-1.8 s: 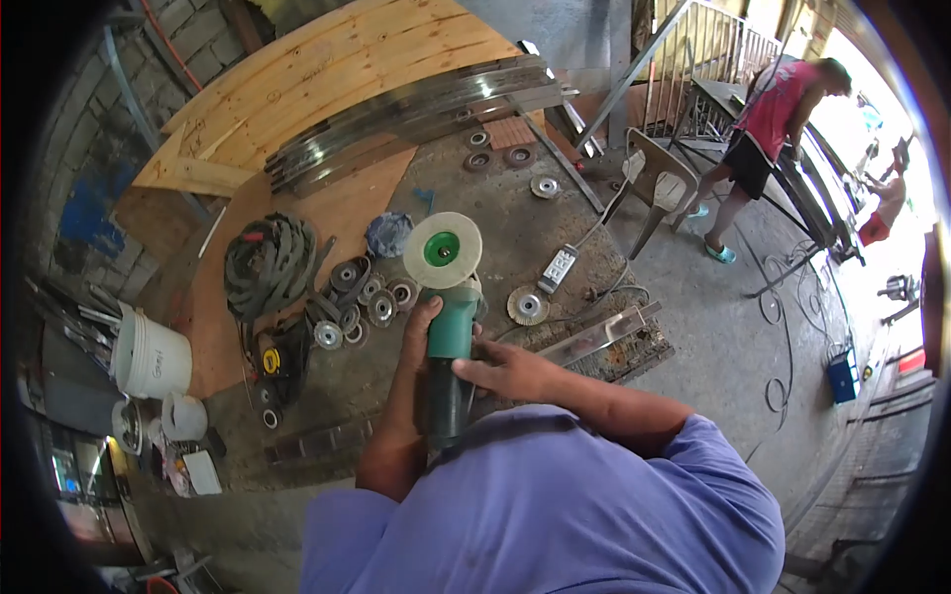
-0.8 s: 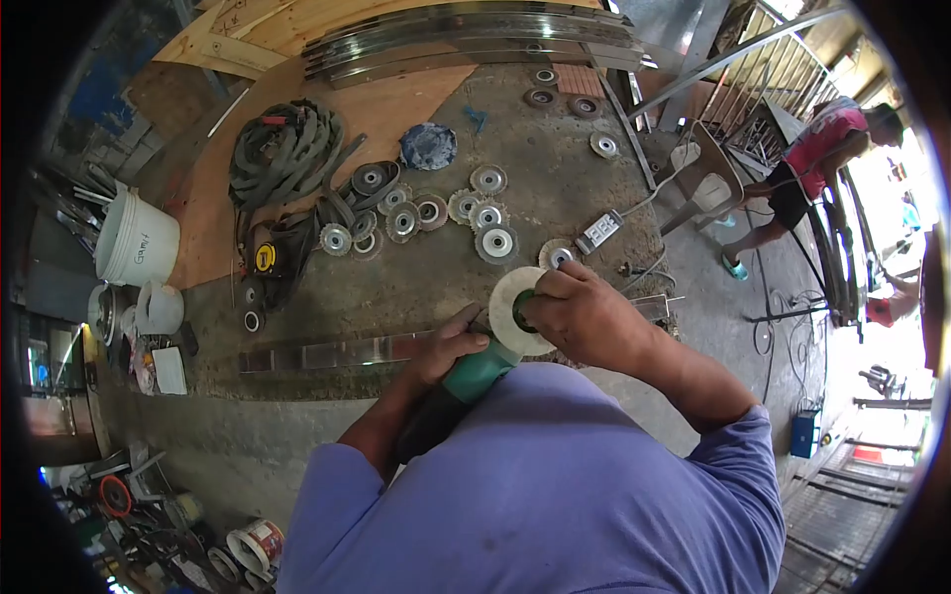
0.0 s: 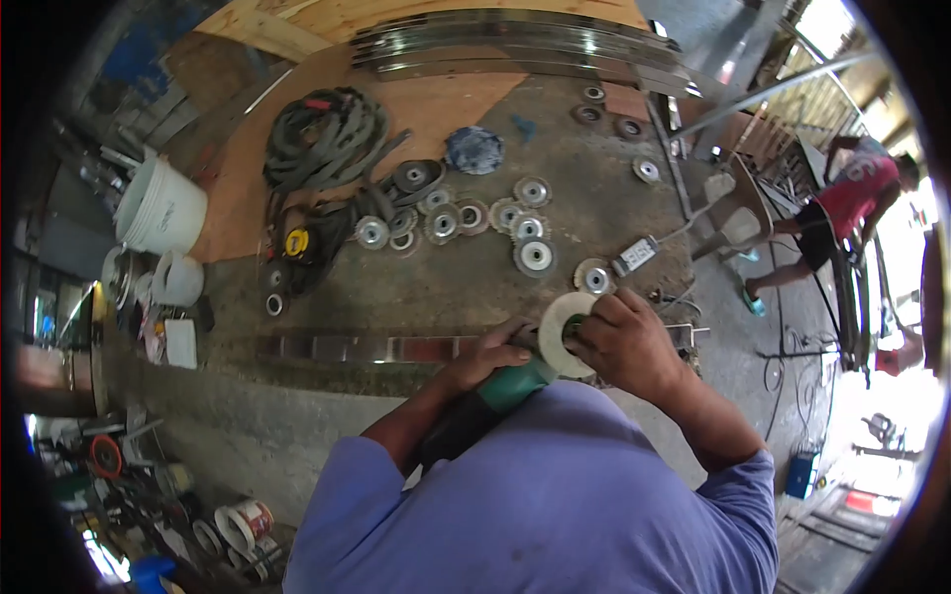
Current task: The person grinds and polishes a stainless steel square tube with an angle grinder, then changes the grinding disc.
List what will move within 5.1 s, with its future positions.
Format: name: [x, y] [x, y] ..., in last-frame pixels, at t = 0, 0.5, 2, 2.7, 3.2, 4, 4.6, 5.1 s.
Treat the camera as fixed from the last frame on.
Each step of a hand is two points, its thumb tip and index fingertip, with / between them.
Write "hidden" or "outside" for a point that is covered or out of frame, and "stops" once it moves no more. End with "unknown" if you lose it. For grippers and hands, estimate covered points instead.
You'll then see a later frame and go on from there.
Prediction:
green angle grinder: [505, 391] [504, 388] [511, 392] [516, 389] [522, 382] [514, 386] [521, 390] [527, 388]
white felt polishing disc with green hub: [572, 333] [571, 333] [586, 347] [586, 351] [592, 342] [593, 333] [596, 347] [600, 353]
left hand: [526, 356]/[541, 327] [526, 353]/[542, 326] [536, 360]/[550, 327] [541, 358]/[555, 326] [549, 351]/[560, 318] [539, 353]/[554, 323] [547, 363]/[558, 329] [561, 363]/[571, 331]
right hand: [582, 348]/[580, 336] [577, 359]/[585, 348] [593, 383]/[569, 308] [592, 380]/[573, 311] [609, 370]/[566, 317] [600, 384]/[628, 289] [599, 397]/[617, 332] [616, 391]/[581, 311]

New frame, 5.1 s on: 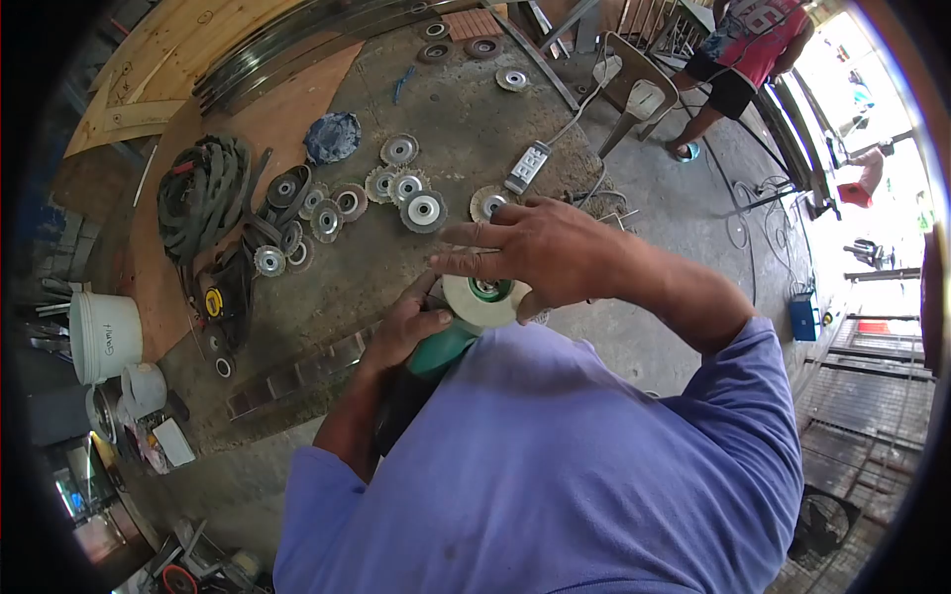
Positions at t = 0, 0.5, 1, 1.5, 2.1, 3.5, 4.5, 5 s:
green angle grinder: [434, 353] [429, 348] [431, 323] [437, 317] [428, 317] [430, 362] [428, 358] [411, 333]
white felt polishing disc with green hub: [486, 290] [487, 281] [497, 276] [493, 276] [485, 278] [476, 290] [471, 280] [438, 245]
left hand: [451, 316]/[462, 275] [454, 323]/[441, 268] [453, 335]/[405, 258] [453, 326]/[408, 259] [448, 327]/[405, 264] [437, 328]/[447, 279] [430, 322]/[437, 275] [413, 296]/[398, 249]
right hand: [527, 321]/[441, 256] [496, 343]/[482, 222] [488, 346]/[498, 216] [489, 338]/[490, 218] [490, 328]/[493, 240] [520, 319]/[442, 244] [499, 333]/[463, 219] [431, 306]/[477, 216]

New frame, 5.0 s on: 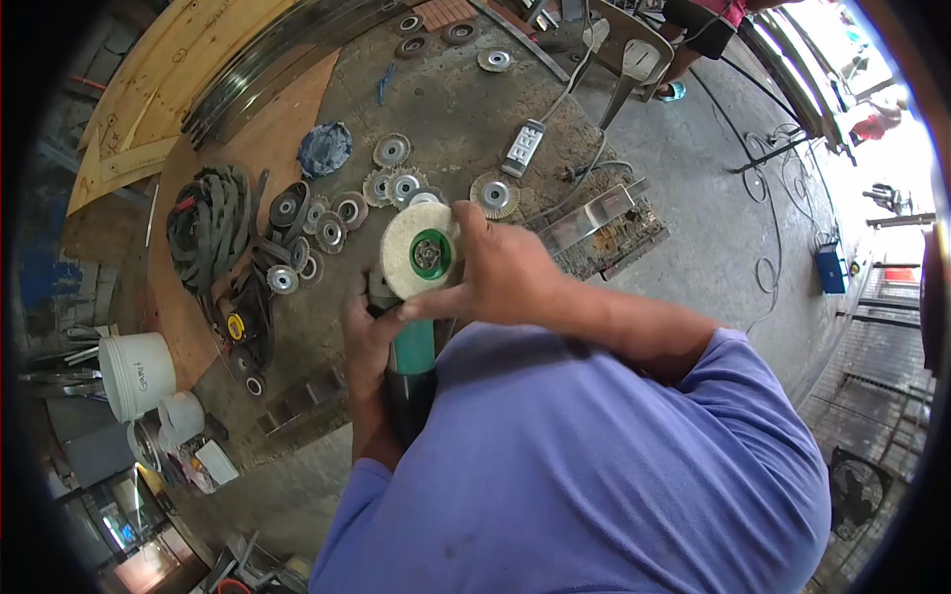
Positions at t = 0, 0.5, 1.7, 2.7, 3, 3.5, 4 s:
green angle grinder: [413, 342] [435, 353] [557, 198] [742, 244] [733, 233] [713, 201] [708, 206]
white felt polishing disc with green hub: [425, 252] [456, 292] [559, 98] [756, 178] [731, 166] [698, 134] [687, 135]
black power plug with cord: [569, 174] [569, 174] hidden hidden [586, 155] [522, 127] [532, 127]
left hand: [407, 306]/[392, 258] [431, 315]/[436, 262] [566, 288]/[526, 237] [606, 166]/[598, 162] [596, 164]/[590, 164] [514, 115]/[512, 116] [534, 131]/[524, 123]
right hand: [424, 316]/[463, 214] [487, 319]/[404, 260] [628, 172]/[526, 153] [774, 248]/[737, 209] [756, 228]/[722, 203] [733, 189]/[697, 175] [721, 185]/[692, 177]

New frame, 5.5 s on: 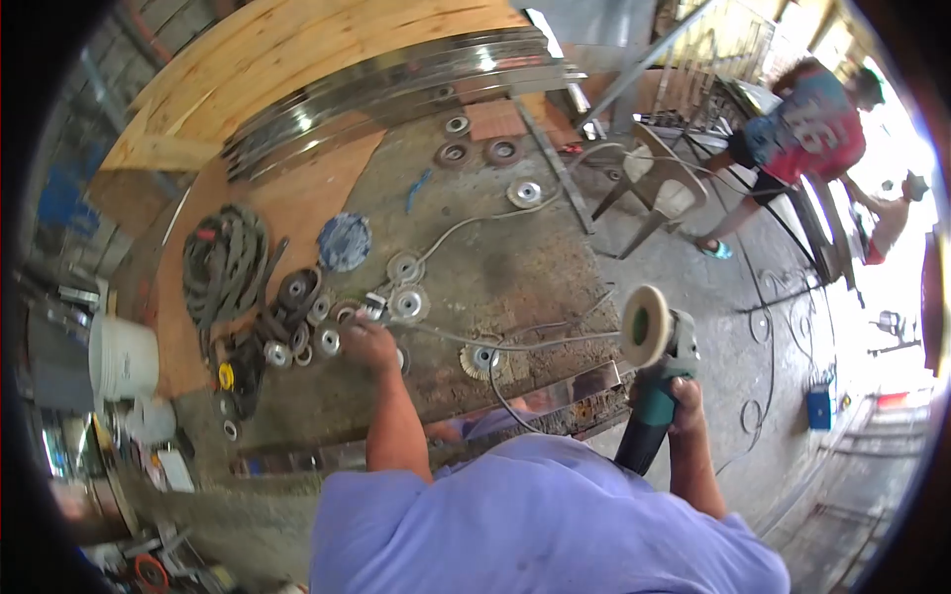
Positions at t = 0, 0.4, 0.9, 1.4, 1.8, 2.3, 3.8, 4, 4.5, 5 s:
green angle grinder: [654, 396] [599, 376] [562, 434] [460, 410] [457, 319] [489, 336] hidden hidden hidden hidden
white felt polishing disc with green hub: [643, 325] [558, 306] [532, 363] [448, 327] [480, 274] [497, 299] hidden hidden hidden hidden
white power strip: [369, 309] [378, 314] [384, 323] [372, 330] [372, 330] [372, 330] hidden hidden hidden hidden
black power plug with cord: [364, 319] [370, 324] [381, 343] [361, 345] hidden hidden hidden hidden hidden hidden
left hand: [359, 314]/[349, 315] [368, 311]/[355, 312] [385, 340]/[374, 330] [458, 463]/[467, 441] [443, 361]/[432, 335] [507, 364]/[488, 339] [780, 280]/[772, 273] [806, 242]/[800, 237] [815, 193]/[814, 190] [830, 205]/[831, 209]
right hand: [676, 384]/[647, 364] [611, 349]/[591, 317] [581, 413]/[554, 398] [482, 387]/[468, 372] [550, 490]/[571, 476] [609, 562]/[601, 573] [814, 349]/[811, 361] [833, 283]/[832, 292] [820, 266]/[822, 275] [821, 264]/[822, 271]

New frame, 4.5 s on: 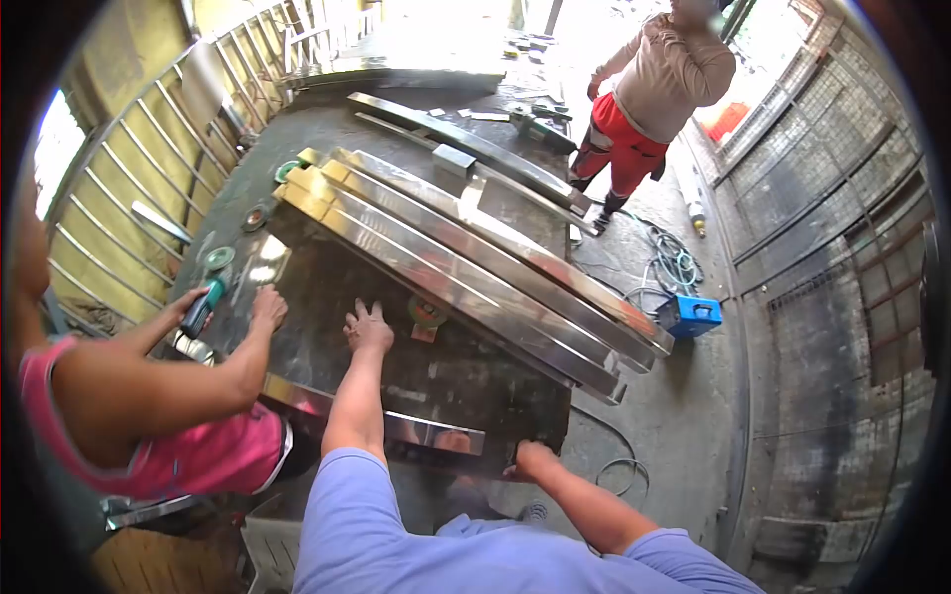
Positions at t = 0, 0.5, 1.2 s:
green polishing compound block: [391, 396] [407, 460] outside
left hand: [379, 321]/[373, 307] [395, 450]/[407, 442] outside
right hand: [505, 474]/[525, 455] [504, 475]/[519, 459] [570, 533]/[577, 518]

